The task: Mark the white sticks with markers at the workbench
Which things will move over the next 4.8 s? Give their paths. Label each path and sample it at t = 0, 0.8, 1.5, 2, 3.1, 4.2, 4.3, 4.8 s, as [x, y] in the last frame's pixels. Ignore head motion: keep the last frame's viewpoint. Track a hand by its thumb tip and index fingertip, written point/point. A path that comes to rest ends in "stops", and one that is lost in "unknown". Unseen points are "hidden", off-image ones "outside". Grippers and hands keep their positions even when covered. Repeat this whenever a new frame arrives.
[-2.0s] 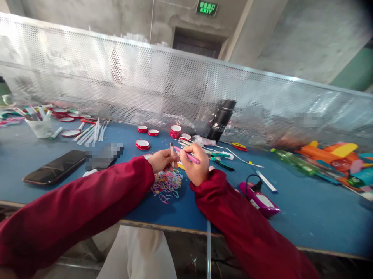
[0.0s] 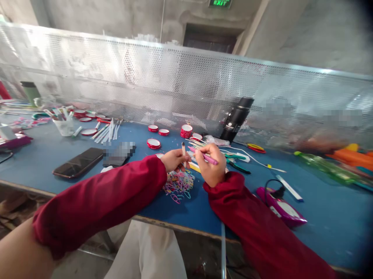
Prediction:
right hand: [197, 152]/[199, 153] [196, 153]/[197, 151] [194, 152]/[192, 146] [196, 152]/[196, 152] stops

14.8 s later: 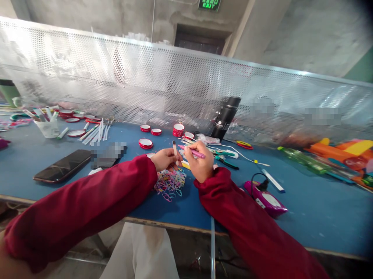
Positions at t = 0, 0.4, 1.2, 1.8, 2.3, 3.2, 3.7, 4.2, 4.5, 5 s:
white stick: [175, 150] [175, 151] [175, 150] [175, 151] [174, 148] [169, 144] [170, 144] [171, 144] [173, 147] [174, 150]
left hand: [183, 158]/[181, 159] [184, 158]/[181, 160] [181, 157]/[181, 159] [183, 159]/[182, 160] [182, 161]/[181, 159] [175, 150]/[175, 147] [176, 150]/[175, 148] [178, 151]/[176, 148] [179, 152]/[179, 153] [181, 156]/[181, 158]
right hand: [186, 149]/[187, 151] [184, 150]/[185, 152] [188, 148]/[189, 147] [187, 149]/[186, 145] [186, 149]/[184, 144] [181, 154]/[181, 147] [182, 153]/[181, 146] [185, 153]/[185, 145] [190, 150]/[183, 144] [185, 151]/[186, 152]

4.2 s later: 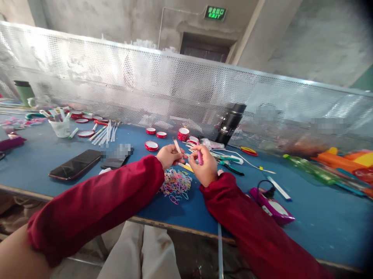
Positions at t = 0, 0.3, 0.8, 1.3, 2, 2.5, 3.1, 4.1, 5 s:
white stick: [178, 148] [180, 151] [181, 154] stops
left hand: [185, 155]/[183, 152] [186, 156]/[186, 157] [188, 160]/[187, 162] stops
right hand: [192, 157]/[193, 150] [198, 154]/[191, 149] [192, 155]/[193, 156] stops

